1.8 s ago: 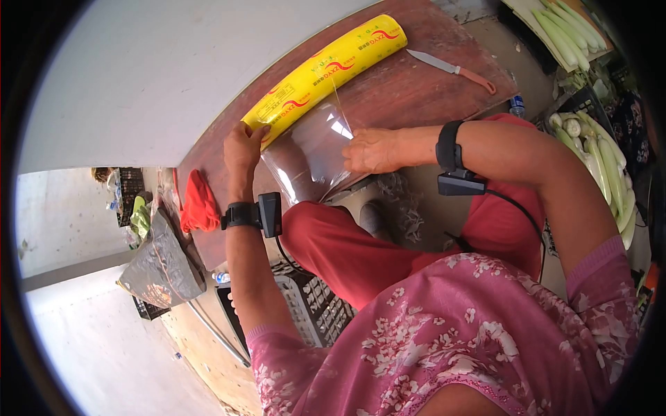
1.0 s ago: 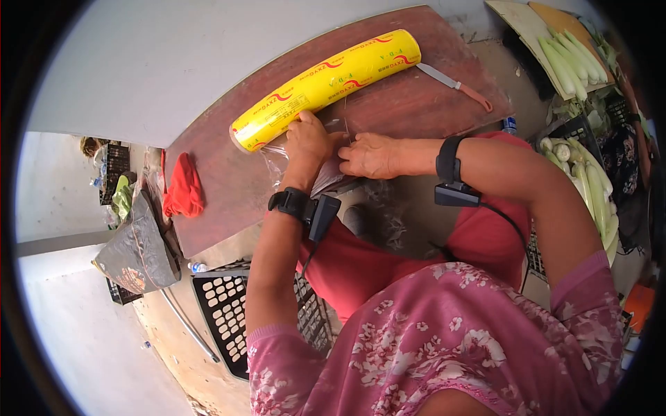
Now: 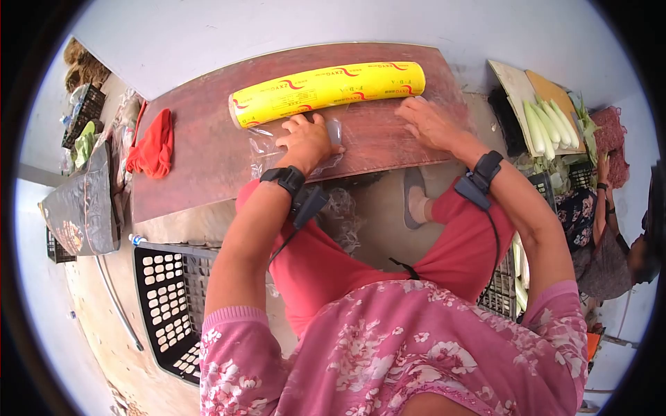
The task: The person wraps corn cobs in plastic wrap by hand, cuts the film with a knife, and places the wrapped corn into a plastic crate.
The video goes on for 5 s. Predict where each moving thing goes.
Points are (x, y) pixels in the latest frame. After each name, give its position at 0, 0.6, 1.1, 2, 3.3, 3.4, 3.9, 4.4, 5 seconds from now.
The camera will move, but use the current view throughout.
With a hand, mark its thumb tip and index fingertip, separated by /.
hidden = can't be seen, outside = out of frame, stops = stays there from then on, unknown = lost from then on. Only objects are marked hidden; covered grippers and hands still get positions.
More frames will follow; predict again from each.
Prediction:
yellow plastic wrap roll: (327, 86) (327, 82) (329, 86) (331, 94) (332, 100) stops
left hand: (340, 148)/(315, 119) (359, 167)/(332, 140) (356, 195)/(339, 156) (357, 204)/(344, 165) (353, 201)/(341, 167) (352, 200)/(340, 168) (347, 192)/(336, 175) (326, 176)/(327, 174) (331, 180)/(334, 182)
right hand: (410, 126)/(401, 116) (351, 111)/(335, 93) (349, 122)/(340, 109) (327, 148)/(324, 148) (346, 161)/(345, 153) (350, 163)/(351, 156) (356, 167)/(357, 164) (355, 179)/(356, 177) (324, 145)/(318, 140)

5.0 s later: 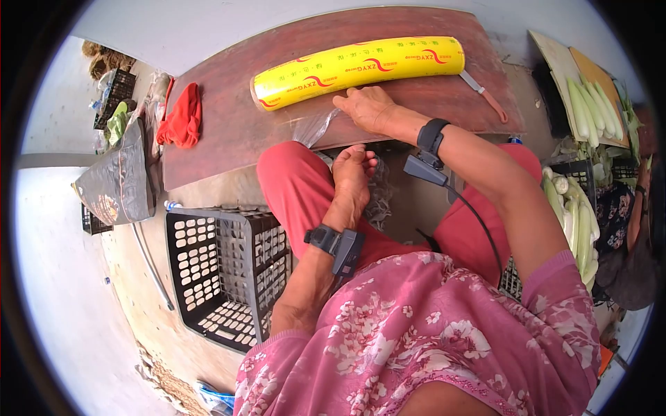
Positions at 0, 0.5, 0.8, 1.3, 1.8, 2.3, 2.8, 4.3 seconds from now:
left hand: (360, 145)/(363, 147) (353, 137)/(356, 136) (349, 131)/(354, 134) (360, 138)/(365, 144) (360, 141)/(366, 147) (365, 146)/(372, 150) (344, 145)/(348, 148) (362, 140)/(360, 145)
right hand: (352, 109)/(346, 104) (372, 121)/(369, 114) (378, 132)/(380, 126) (385, 144)/(386, 147) (364, 140)/(368, 154) (361, 143)/(363, 146) (362, 143)/(361, 146) (369, 148)/(366, 149)

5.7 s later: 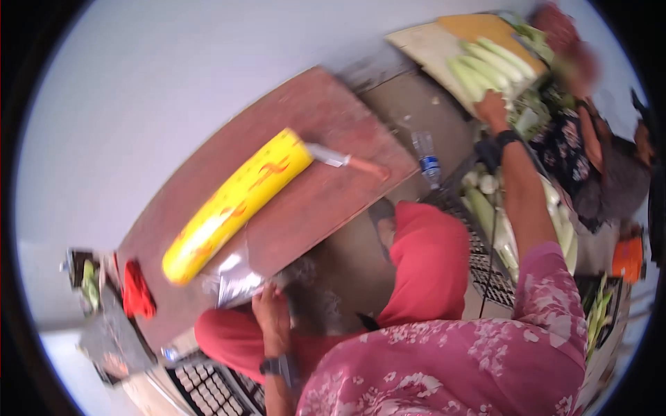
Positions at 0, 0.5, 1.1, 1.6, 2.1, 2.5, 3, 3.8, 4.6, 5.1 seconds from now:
pale green corn cob: (470, 83) (426, 77) (218, 283) (220, 289) (223, 288) (221, 289) (221, 286) (221, 294) stops
left hand: (267, 281)/(265, 283) (266, 279)/(266, 282) (266, 281)/(267, 285) (263, 283)/(265, 286) (255, 285)/(257, 285) (241, 279)/(245, 279) (230, 295)/(219, 293) (229, 318)/(211, 314) (220, 310)/(220, 309) (226, 316)/(225, 318)
right hand: (476, 103)/(489, 95) (451, 99)/(444, 97) (248, 281)/(234, 265) (251, 280)/(226, 274) (262, 279)/(232, 281) (248, 276)/(231, 277) (247, 274)/(232, 270) (246, 280)/(246, 278) unknown

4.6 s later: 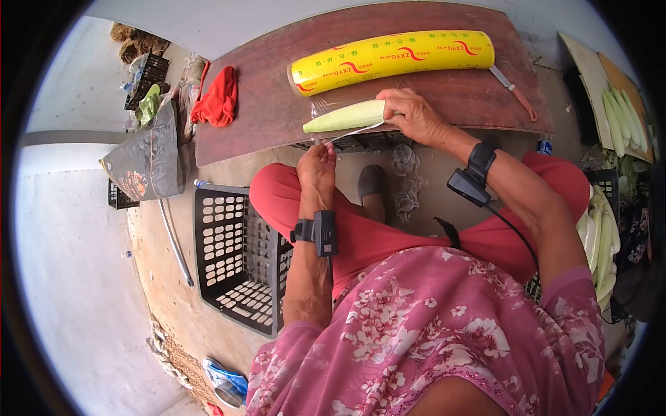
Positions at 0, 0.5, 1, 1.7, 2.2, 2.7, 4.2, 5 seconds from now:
left hand: (319, 142)/(318, 141) (323, 150)/(320, 151) (307, 147)/(310, 148) (305, 103)/(307, 104) (330, 119)/(320, 112) (335, 117)/(321, 110) stops

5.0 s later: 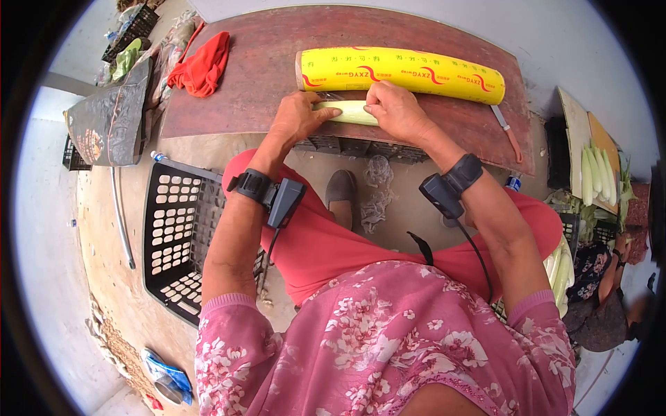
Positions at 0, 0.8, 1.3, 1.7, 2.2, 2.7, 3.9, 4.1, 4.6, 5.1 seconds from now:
left hand: (338, 113)/(318, 103) (341, 109)/(320, 103) (334, 105)/(324, 99) (327, 102)/(321, 100) (338, 111)/(323, 100) (334, 105)/(324, 104) (369, 112)/(365, 102) stops
right hand: (368, 106)/(374, 104) (364, 117)/(371, 110) (367, 108)/(374, 107) (369, 108)/(371, 107) (369, 106)/(373, 104) (372, 106)/(373, 102) (390, 95)/(399, 89) (391, 142)/(412, 130) (406, 126)/(412, 126) (412, 118)/(420, 119)

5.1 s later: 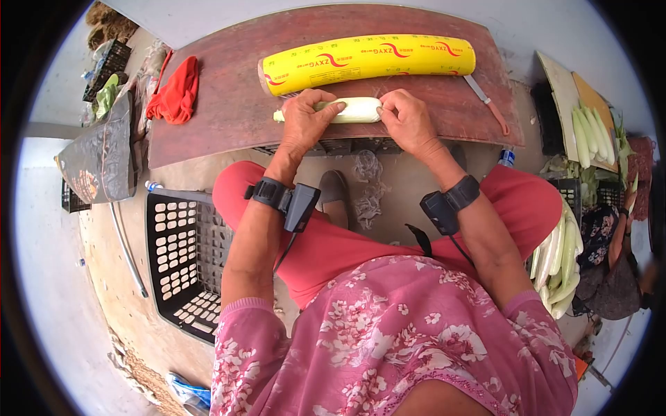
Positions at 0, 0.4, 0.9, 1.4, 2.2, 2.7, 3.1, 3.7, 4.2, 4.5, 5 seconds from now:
left hand: (341, 107)/(333, 101) (344, 101)/(336, 102) (344, 90)/(330, 99) (362, 100)/(337, 98) (357, 89)/(335, 97) (358, 88)/(337, 96) (357, 87)/(337, 96) (359, 89)/(336, 96) (354, 83)/(336, 94) (344, 80)/(331, 92) (294, 99)/(284, 105)
right hand: (382, 109)/(389, 108) (388, 109)/(391, 105) (385, 107)/(389, 111) (387, 102)/(393, 102) (367, 103)/(387, 86) (376, 96)/(387, 99) (383, 90)/(392, 91) (388, 99)/(389, 95) (356, 126)/(352, 94) (360, 121)/(362, 89) (363, 120)/(361, 93)

